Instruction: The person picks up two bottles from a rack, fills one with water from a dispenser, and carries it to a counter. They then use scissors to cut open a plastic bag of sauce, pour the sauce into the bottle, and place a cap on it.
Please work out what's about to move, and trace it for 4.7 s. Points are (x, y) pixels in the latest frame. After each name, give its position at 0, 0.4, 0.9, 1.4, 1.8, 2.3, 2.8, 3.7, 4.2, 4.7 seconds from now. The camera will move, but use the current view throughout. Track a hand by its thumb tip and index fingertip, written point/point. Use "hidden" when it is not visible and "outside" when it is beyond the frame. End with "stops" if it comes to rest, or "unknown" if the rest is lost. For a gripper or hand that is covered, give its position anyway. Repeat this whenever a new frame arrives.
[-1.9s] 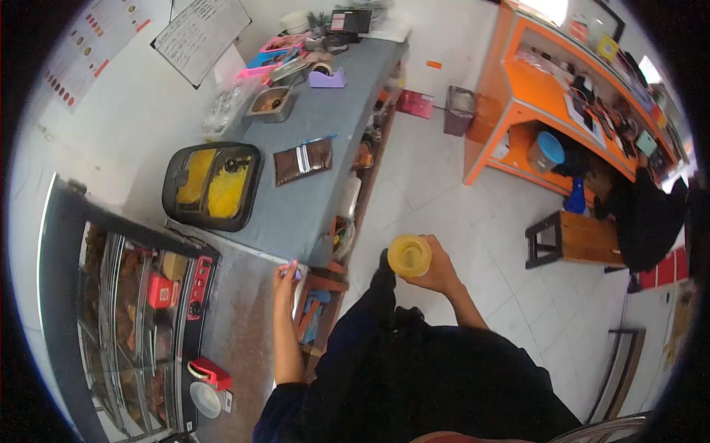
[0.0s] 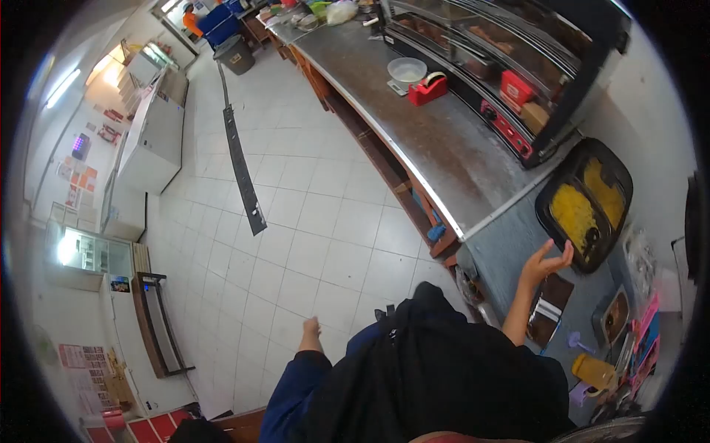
pink-handled scissors: hidden hidden (367, 21) (367, 21) (367, 21) (324, 40) (300, 98) (433, 346) (529, 389) (557, 383)
plastic bag of brown sauce: (549, 310) (549, 310) (549, 310) (549, 310) (549, 310) (549, 310) (549, 310) (549, 310) (542, 316) (581, 356)
left hand: (316, 315)/(315, 318) (328, 223)/(328, 226) (283, 228)/(286, 232) (232, 141)/(235, 145) (250, 154)/(250, 159) (263, 126)/(264, 128) (306, 99)/(314, 106) (510, 277)/(506, 276) (570, 294)/(563, 282) (583, 354)/(582, 346)
right hand: (551, 241)/(567, 243) (470, 138)/(481, 136) (298, 63)/(298, 59) (349, 31)/(353, 30) (362, 24)/(366, 24) (325, 36)/(326, 36) (296, 104)/(303, 101) (428, 343)/(436, 344) (525, 391)/(524, 392) (584, 359)/(589, 353)

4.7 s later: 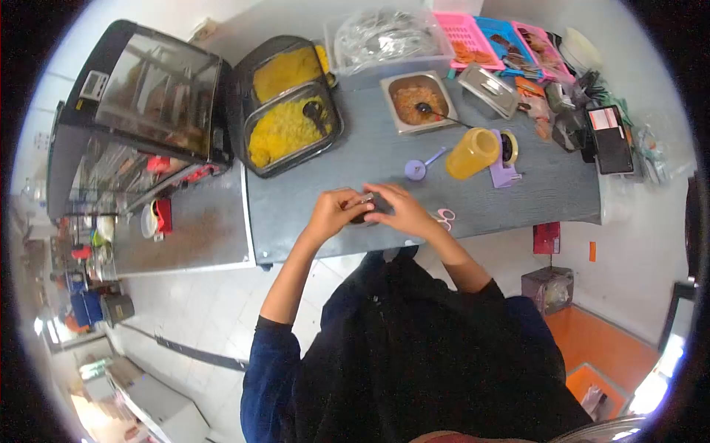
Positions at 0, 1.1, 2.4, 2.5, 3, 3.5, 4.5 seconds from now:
pink-handled scissors: (440, 216) (440, 216) (429, 211) (419, 215) (385, 198) (376, 204) (413, 198)
plastic bag of brown sauce: (372, 207) (349, 216) (351, 209) (351, 210) (347, 213) (346, 213) (335, 205)
left hand: (368, 206)/(360, 202) (347, 192)/(346, 189) (335, 196)/(335, 202) (335, 198)/(334, 205) (335, 205)/(336, 212) (335, 204)/(336, 210) (335, 184)/(334, 197)
right hand: (373, 208)/(374, 194) (351, 199)/(355, 197) (427, 222)/(435, 226) (418, 222)/(425, 227) (388, 215)/(395, 196) (376, 220)/(394, 205) (337, 241)/(362, 215)

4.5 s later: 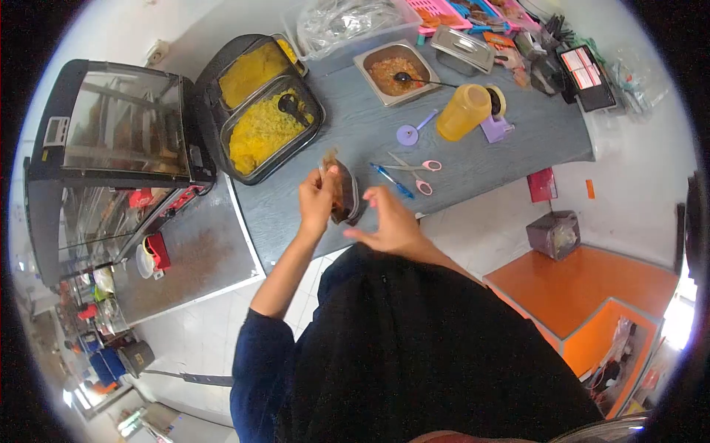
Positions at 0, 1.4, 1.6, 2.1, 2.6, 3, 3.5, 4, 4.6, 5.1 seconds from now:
plastic bag of brown sauce: (342, 190) (350, 190) (408, 193) (525, 148) (528, 134) (527, 123) (523, 109) (519, 98) (517, 88) (520, 87)
left hand: (335, 168)/(337, 183) (338, 184)/(329, 171) (380, 180)/(390, 166) (494, 124)/(521, 140) (490, 121)/(526, 125) (491, 115)/(533, 114) (489, 105)/(532, 103) (493, 104)/(531, 101) (480, 97)/(521, 87) (476, 83)/(510, 73)
right hand: (353, 227)/(372, 195) (365, 184)/(376, 191) (434, 174)/(438, 189) (545, 95)/(543, 118) (518, 74)/(522, 96) (500, 59)/(506, 76) (503, 55)/(507, 73) (539, 135)/(552, 103) (556, 100)/(559, 103) (554, 93)/(560, 95)

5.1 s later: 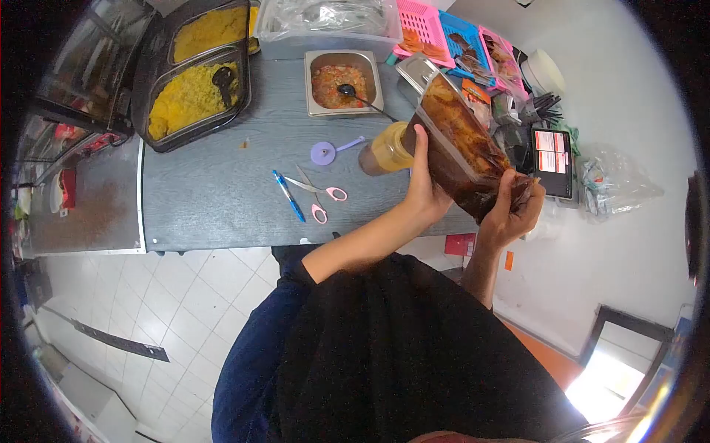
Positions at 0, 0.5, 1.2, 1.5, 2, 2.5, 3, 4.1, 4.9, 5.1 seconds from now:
plastic bag of brown sauce: (466, 150) (462, 150) (464, 152) (468, 152) (466, 152) (470, 153) (474, 159) (476, 169) (482, 184) (492, 226)
left hand: (412, 126)/(463, 129) (409, 127)/(462, 130) (411, 127)/(465, 130) (410, 129)/(466, 131) (450, 155)/(466, 148) (441, 149)/(457, 143) (438, 147)/(455, 142) (421, 139)/(455, 142) (477, 187)/(473, 189) (486, 221)/(476, 218)
right hand: (507, 174)/(514, 178) (512, 168)/(517, 183) (513, 189)/(525, 194) (520, 185)/(532, 193) (523, 179)/(539, 188) (529, 185)/(542, 193) (537, 192)/(547, 201) (533, 205)/(540, 210) (473, 215)/(479, 213) (516, 234)/(530, 218)

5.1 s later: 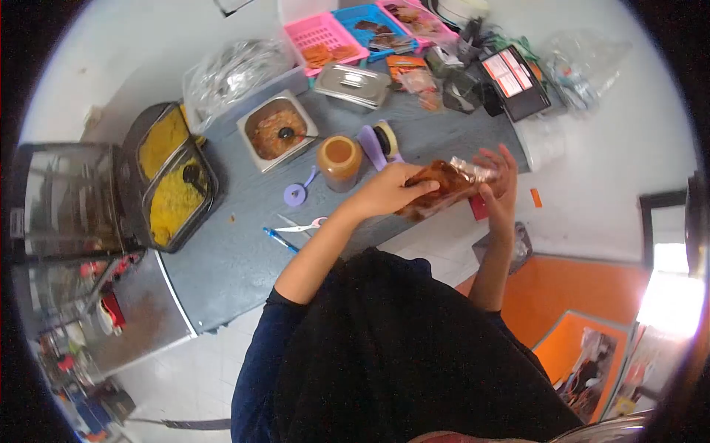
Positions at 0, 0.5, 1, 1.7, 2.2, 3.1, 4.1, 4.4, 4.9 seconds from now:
purple nozzle cap with strap: (295, 195) (295, 195) (295, 195) (295, 195) (295, 195) (295, 195) (295, 195) (293, 194) (334, 154)
plastic bag of brown sauce: (447, 186) (427, 199) (381, 181) (378, 187) (379, 185) (380, 186) (425, 156) (416, 158) (422, 155)
left hand: (435, 185)/(430, 186) (419, 184)/(420, 188) (367, 166)/(373, 167) (347, 156)/(365, 157) (351, 155)/(369, 152) (344, 159)/(360, 148) (313, 222)/(296, 211) (305, 202)/(285, 183) (354, 166)/(333, 134)
right hand: (478, 180)/(491, 154) (448, 192)/(450, 171) (384, 154)/(374, 152) (362, 145)/(371, 139) (356, 148)/(363, 137) (347, 155)/(351, 141) (416, 129)/(429, 134) (422, 136)/(434, 137) (358, 201)/(378, 159)

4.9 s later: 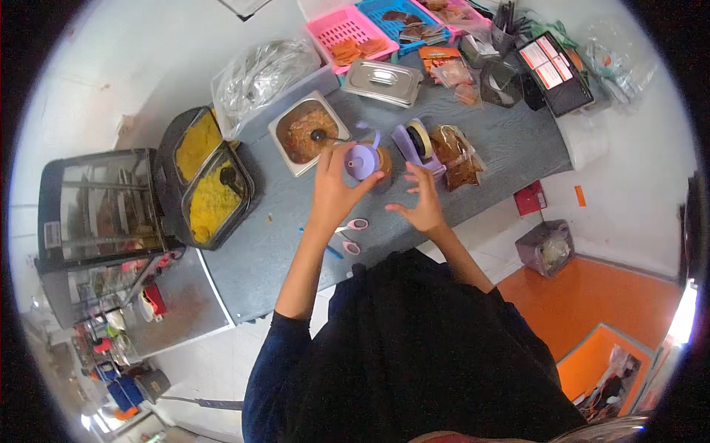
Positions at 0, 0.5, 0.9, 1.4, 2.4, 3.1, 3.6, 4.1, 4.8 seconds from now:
yellow translucent squeeze bottle: (377, 169) (373, 172) (377, 172) (375, 178) (379, 177) (383, 175) (365, 177) (354, 174) (350, 174)
purple nozzle cap with strap: (361, 162) (369, 156) (373, 153) (367, 159) (376, 157) (373, 164) (372, 174) (367, 173) (358, 168)
left hand: (379, 175)/(355, 144) (380, 168)/(359, 133) (373, 183)/(334, 152) (387, 177)/(344, 163) (396, 163)/(374, 142) (390, 177)/(383, 149) (388, 191)/(385, 160) (380, 178)/(370, 153) (377, 170)/(364, 153)
right hand: (388, 207)/(408, 164) (364, 189)/(385, 150) (365, 188)/(388, 149) (364, 192)/(384, 153) (371, 192)/(381, 151) (372, 194)/(377, 151) (364, 203)/(370, 157) (358, 208)/(364, 153) (348, 195)/(367, 154)

